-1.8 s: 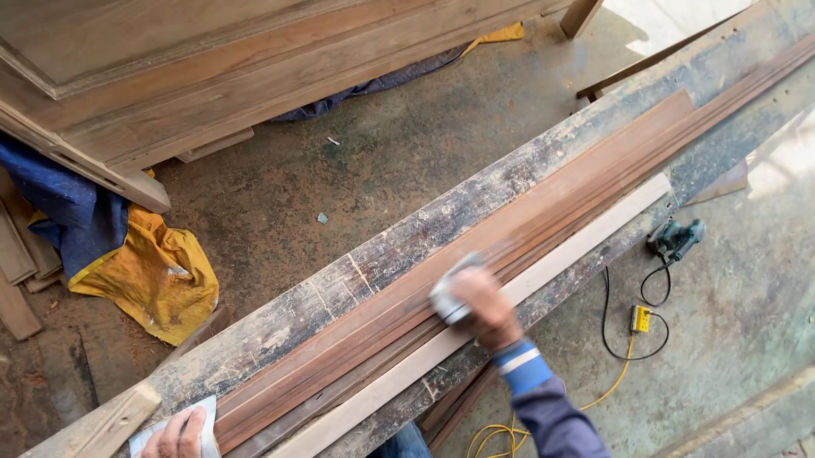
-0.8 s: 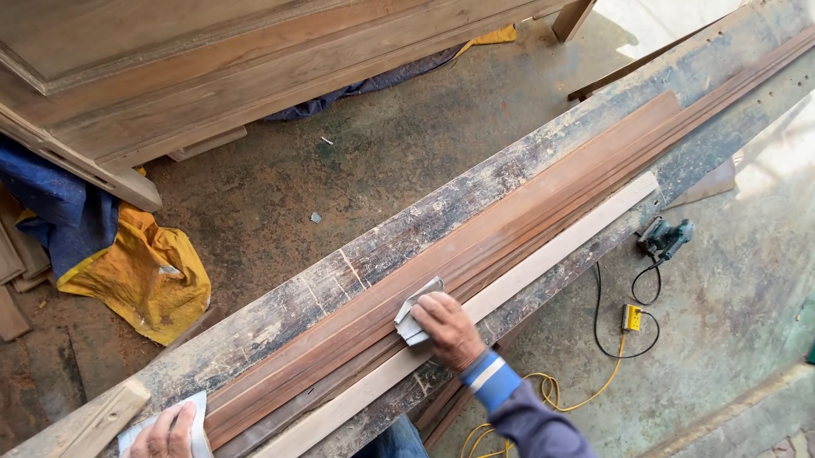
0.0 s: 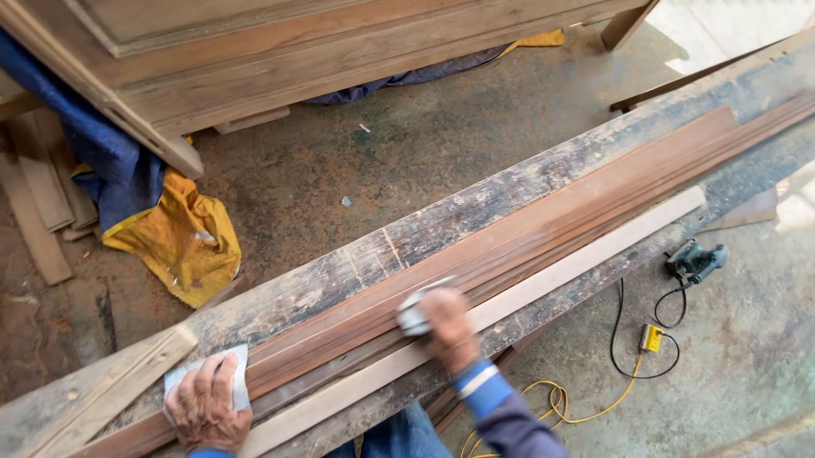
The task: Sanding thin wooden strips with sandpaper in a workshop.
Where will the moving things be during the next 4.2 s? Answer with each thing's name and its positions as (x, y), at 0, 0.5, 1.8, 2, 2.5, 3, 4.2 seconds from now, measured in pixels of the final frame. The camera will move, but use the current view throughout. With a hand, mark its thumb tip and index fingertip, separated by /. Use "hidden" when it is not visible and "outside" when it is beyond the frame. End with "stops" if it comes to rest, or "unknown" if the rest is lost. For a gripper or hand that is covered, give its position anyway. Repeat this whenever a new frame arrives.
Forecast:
folded sandpaper: (419, 309) (371, 338) (407, 315) (331, 354) (444, 291) (502, 259) (544, 246)
long reddish-brown wooden strip: (436, 291) (418, 294) (418, 291) (424, 294) (437, 286) (451, 279) (449, 284)
right hand: (434, 319)/(424, 298) (387, 342)/(374, 327) (416, 329)/(399, 311) (355, 362)/(341, 342) (454, 301)/(444, 290) (496, 269)/(496, 259) (521, 256)/(525, 250)

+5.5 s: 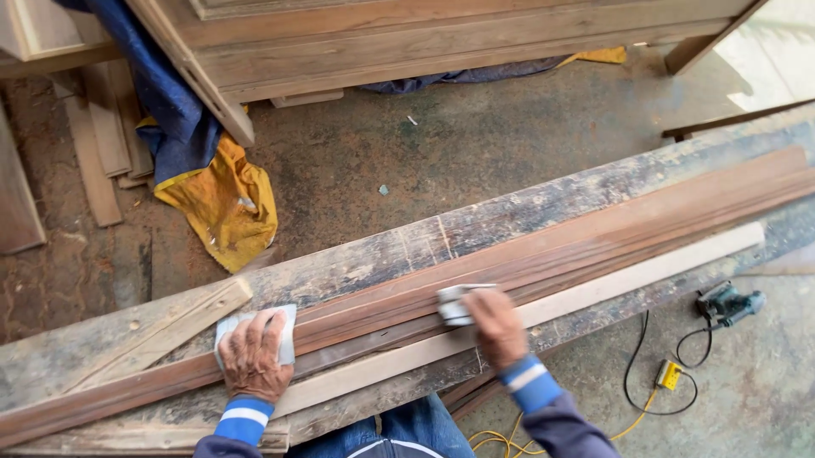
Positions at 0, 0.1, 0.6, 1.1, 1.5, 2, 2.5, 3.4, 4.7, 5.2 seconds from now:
folded sandpaper: (458, 304) (466, 299) (444, 313) (363, 339) (236, 379) (393, 318) (553, 271) (615, 247) (544, 263) (601, 236)
flat metal scraper: (261, 335) (261, 334) (263, 345) (202, 333) (205, 328) (310, 328) (330, 295) stops
long reddish-brown wooden strip: (469, 285) (467, 281) (453, 293) (431, 298) (457, 289) (476, 281) (464, 283) stops
left hand: (284, 349)/(280, 312) (286, 353)/(280, 312) (263, 354)/(262, 321) (200, 332)/(209, 314) (205, 331)/(221, 334) (308, 340)/(312, 311) (350, 302)/(335, 280) (351, 300)/(341, 286) stops
right hand: (468, 318)/(451, 302) (470, 314)/(458, 300) (452, 323)/(433, 307) (377, 352)/(353, 332) (267, 390)/(256, 372) (419, 334)/(405, 310) (568, 284)/(554, 267) (608, 260)/(604, 244) (563, 273)/(556, 252) (613, 236)/(600, 224)

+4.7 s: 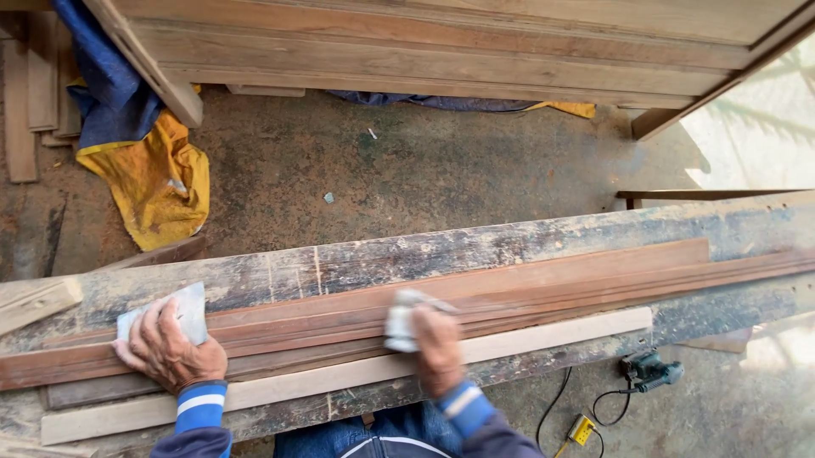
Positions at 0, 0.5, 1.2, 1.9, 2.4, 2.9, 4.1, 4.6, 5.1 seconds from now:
folded sandpaper: (409, 321) (473, 303) (453, 315) (462, 314) (420, 319) (432, 316) (341, 323) (204, 362) (168, 360)
flat metal scraper: (168, 318) (167, 314) (168, 316) (121, 336) (122, 335) (125, 333) (122, 334) (55, 350) (59, 350)
long reddish-brown wooden strip: (331, 327) (332, 325) (333, 326) (331, 325) (331, 326) (333, 327) (311, 328) (290, 339) (281, 334)
left hand: (195, 327)/(180, 307) (190, 330)/(180, 310) (187, 330)/(177, 312) (126, 348)/(129, 308) (132, 351)/(131, 309) (134, 355)/(133, 308) (133, 348)/(124, 307) (60, 360)/(23, 321) (64, 358)/(23, 320)
right hand: (427, 334)/(422, 312) (484, 306)/(475, 290) (469, 330)/(466, 308) (450, 330)/(455, 305) (398, 334)/(407, 310) (418, 328)/(416, 310) (328, 343)/(326, 316) (224, 374)/(191, 351) (193, 374)/(155, 353)

